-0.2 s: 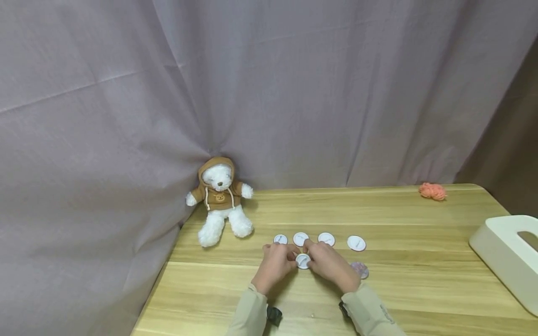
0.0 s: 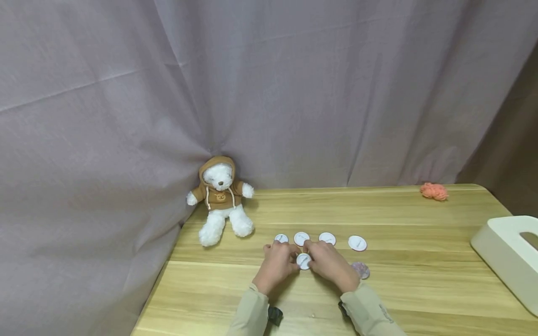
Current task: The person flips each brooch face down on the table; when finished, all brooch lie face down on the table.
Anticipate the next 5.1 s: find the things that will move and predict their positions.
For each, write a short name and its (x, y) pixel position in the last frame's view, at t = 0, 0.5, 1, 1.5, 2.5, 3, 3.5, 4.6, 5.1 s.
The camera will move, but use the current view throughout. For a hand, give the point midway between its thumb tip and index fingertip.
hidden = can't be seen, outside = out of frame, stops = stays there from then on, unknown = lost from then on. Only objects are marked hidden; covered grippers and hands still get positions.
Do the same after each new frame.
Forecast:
left hand: (308, 261) (307, 263) (313, 258) (322, 258) (336, 269) (335, 268) (337, 266) (332, 264) (332, 264)
right hand: (318, 258) (318, 261) (317, 255) (333, 254) (347, 269) (348, 270) (348, 266) (345, 259) (344, 262)

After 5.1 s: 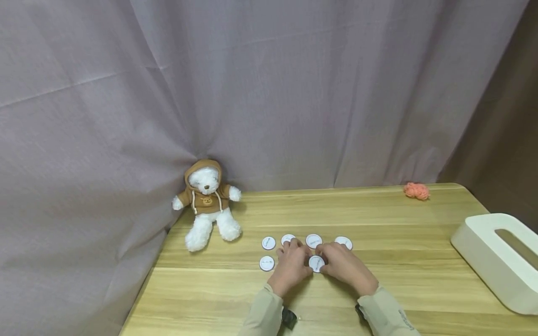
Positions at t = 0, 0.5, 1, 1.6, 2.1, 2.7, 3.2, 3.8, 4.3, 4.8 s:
left hand: (319, 265) (318, 265) (324, 260) (342, 264) (349, 274) (349, 272) (348, 268) stops
right hand: (330, 263) (328, 265) (334, 261) (350, 264) (360, 272) (361, 272) (362, 271) (360, 267) stops

